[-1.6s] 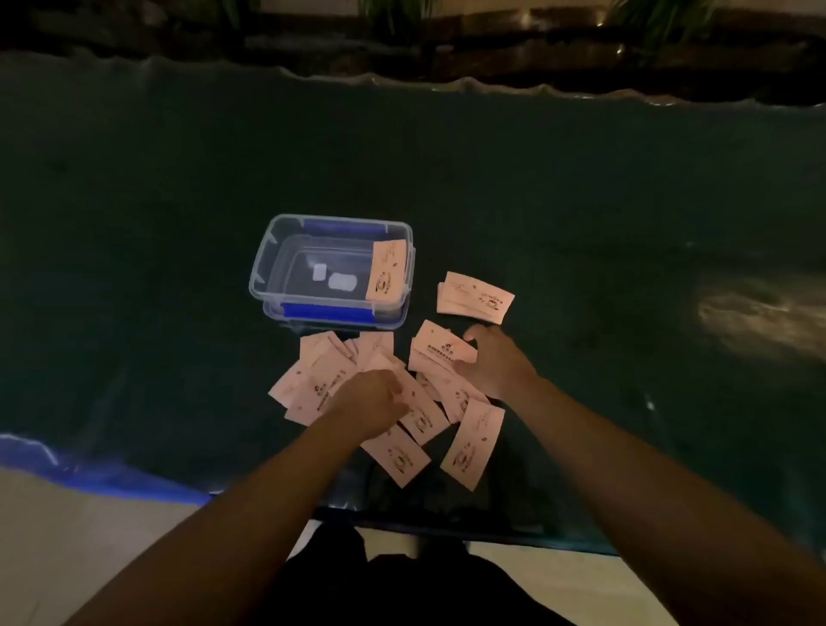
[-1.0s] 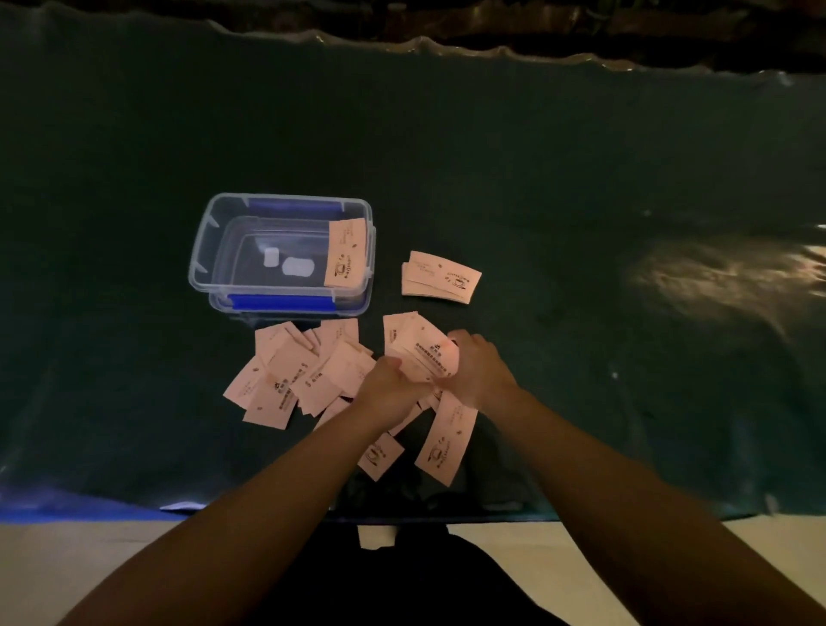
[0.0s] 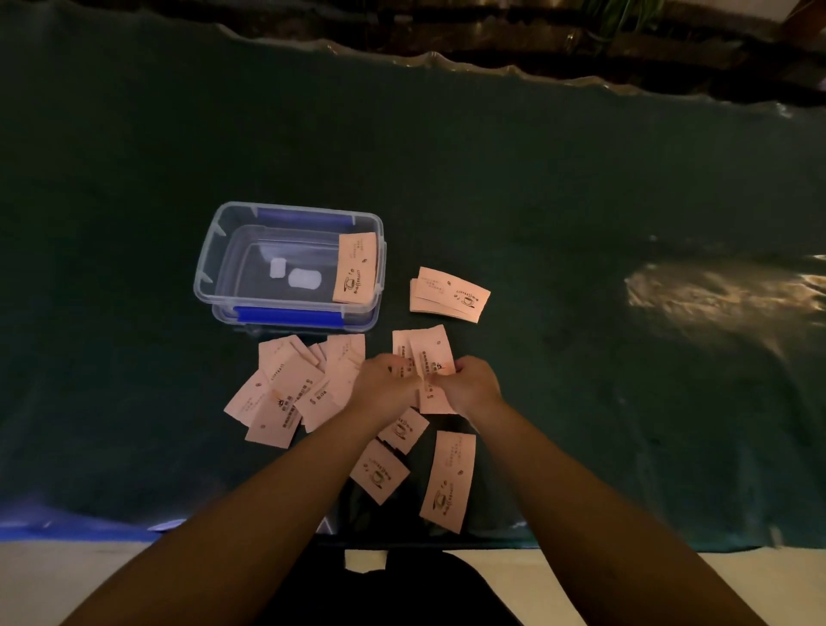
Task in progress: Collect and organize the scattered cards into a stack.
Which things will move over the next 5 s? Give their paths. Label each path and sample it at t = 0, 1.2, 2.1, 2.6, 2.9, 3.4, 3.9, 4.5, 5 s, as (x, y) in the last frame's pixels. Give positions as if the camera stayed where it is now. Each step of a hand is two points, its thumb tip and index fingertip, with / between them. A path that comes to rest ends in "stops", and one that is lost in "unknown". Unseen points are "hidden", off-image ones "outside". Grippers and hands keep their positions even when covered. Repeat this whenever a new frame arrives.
stack of pink cards: (427, 365) (457, 364) (483, 386) (423, 394) (392, 397) (389, 403) (422, 403) (415, 421) (438, 412)
single pink card: (449, 480) (467, 483) (463, 412) hidden hidden hidden hidden hidden hidden
left hand: (417, 379)/(409, 366) (479, 477)/(442, 421) (480, 419)/(431, 366) (421, 425)/(401, 422) (366, 445)/(356, 456) (365, 424)/(366, 423) (359, 440)/(346, 418) (390, 410)/(387, 390) (408, 411)/(386, 360)
right hand: (426, 375)/(441, 374) (455, 366)/(465, 360) (482, 399)/(475, 389) (421, 394)/(423, 375) (389, 399)/(389, 384) (367, 419)/(390, 381) (415, 400)/(415, 389) (403, 416)/(406, 401) (437, 407)/(433, 398)

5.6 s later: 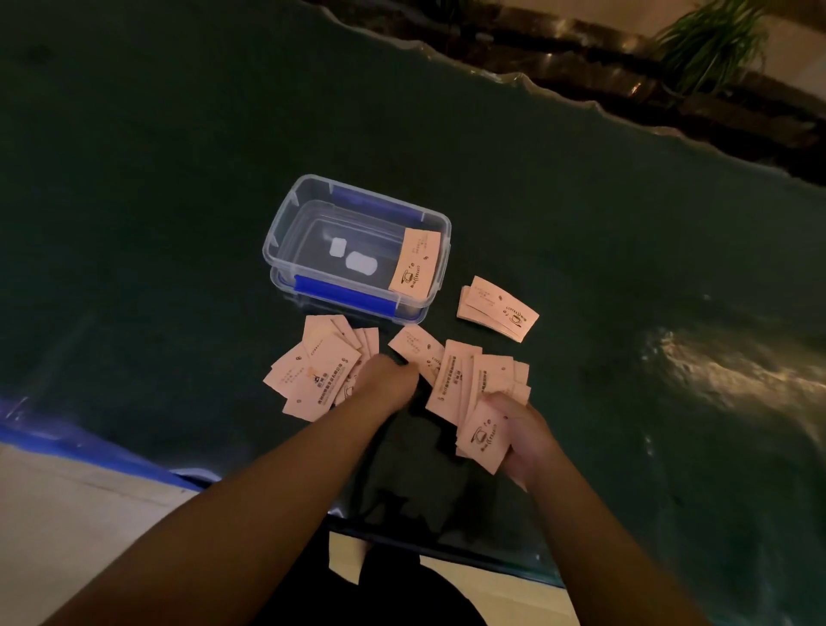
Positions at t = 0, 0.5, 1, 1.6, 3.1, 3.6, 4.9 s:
stack of pink cards: (481, 400) (485, 387) (475, 395) (457, 389) (417, 379) (428, 382) (384, 374)
loose pile of pink cards: (319, 367) (319, 367) (319, 367) (319, 367) (329, 359) (334, 371) (339, 359)
left hand: (414, 364)/(409, 373) (407, 363)/(404, 363) (436, 359)/(424, 357) (427, 370)/(428, 359) (322, 391)/(301, 360) (306, 376)/(329, 362) (350, 395)/(316, 365)
right hand: (482, 401)/(484, 389) (485, 387)/(485, 372) (478, 391)/(474, 381) (460, 390)/(460, 371) (407, 369)/(417, 351) (419, 373)/(426, 357) (373, 361)/(392, 344)

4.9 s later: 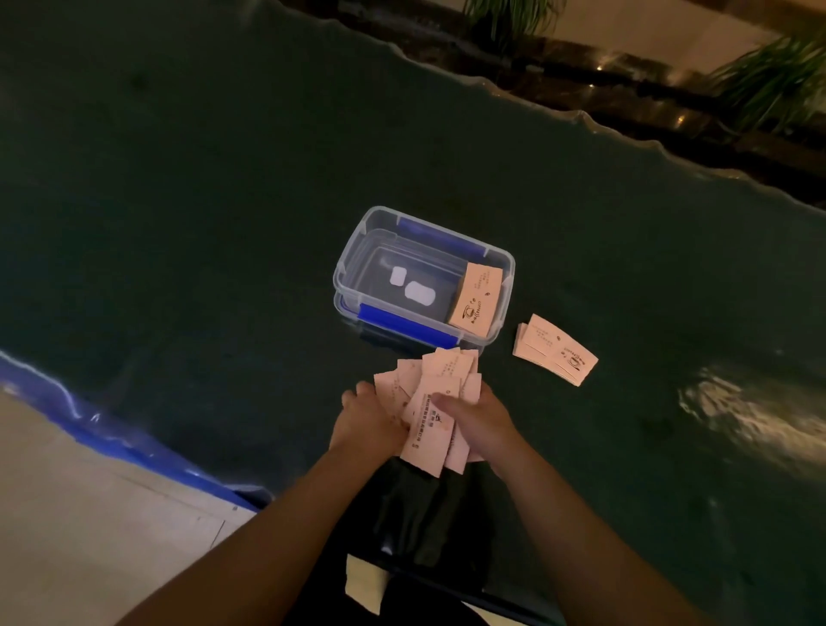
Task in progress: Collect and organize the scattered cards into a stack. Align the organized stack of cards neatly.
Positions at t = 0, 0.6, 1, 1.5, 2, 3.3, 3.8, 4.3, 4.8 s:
stack of pink cards: (439, 408) (437, 408) (443, 407) (434, 409) (424, 406) (444, 387) (579, 379) (591, 345) (558, 345)
left hand: (404, 426)/(371, 391) (399, 404)/(390, 386) (411, 402)/(402, 385) (398, 395)/(387, 381) (397, 365)/(406, 384) (451, 381)/(445, 350) (596, 393)/(576, 366) (582, 331)/(565, 334) (550, 328)/(513, 331)
right hand: (432, 395)/(448, 377) (442, 397)/(453, 385) (447, 399)/(466, 384) (442, 404)/(445, 393) (422, 392)/(442, 382) (456, 369)/(466, 337) (624, 406)/(636, 392) (615, 354)/(629, 348) (577, 344)/(593, 353)

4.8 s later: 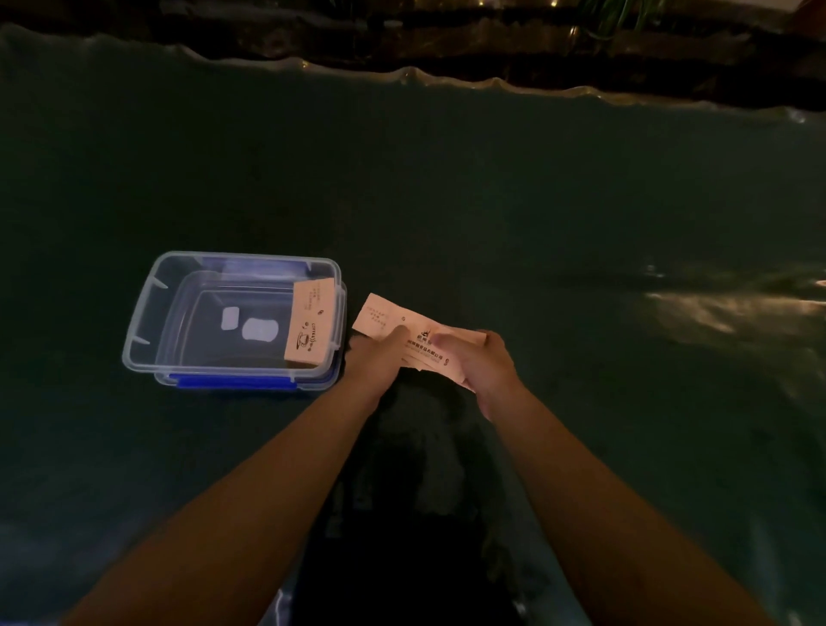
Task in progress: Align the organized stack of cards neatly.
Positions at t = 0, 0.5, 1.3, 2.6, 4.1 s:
stack of pink cards: (419, 339) (426, 340) (463, 326) (443, 336) (436, 327)
left hand: (402, 327)/(376, 337) (428, 340)/(410, 333) (475, 365)/(459, 300) (470, 383)/(442, 300) (456, 356)/(434, 308)
right hand: (430, 338)/(462, 335) (444, 355)/(458, 343) (466, 378)/(471, 314) (457, 310)/(469, 286) (441, 369)/(469, 320)

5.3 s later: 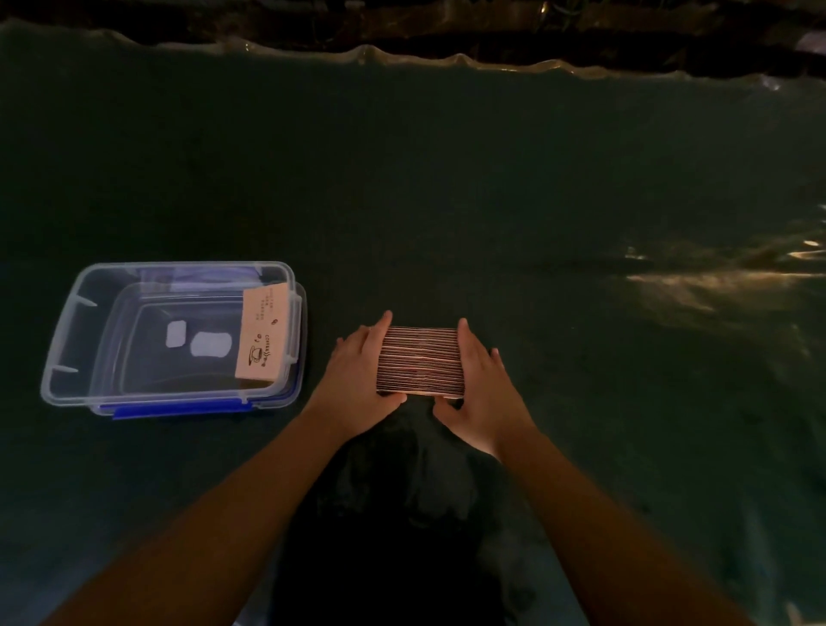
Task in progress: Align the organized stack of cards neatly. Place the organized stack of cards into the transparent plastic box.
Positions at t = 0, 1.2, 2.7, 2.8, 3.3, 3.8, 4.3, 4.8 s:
stack of pink cards: (421, 361) (416, 359) (409, 344) (395, 325) (269, 298) (152, 290) (188, 324) (201, 335)
left hand: (404, 397)/(387, 306) (397, 389)/(371, 311) (388, 385)/(374, 324) (375, 362)/(366, 314) (239, 295)/(253, 272) (126, 265)/(153, 267) (180, 300)/(191, 300) (200, 308)/(214, 320)
right hand: (431, 404)/(462, 317) (437, 392)/(474, 320) (413, 393)/(426, 333) (403, 376)/(404, 321) (261, 294)/(278, 267) (155, 279)/(177, 276) (181, 302)/(205, 308) (205, 315)/(189, 327)

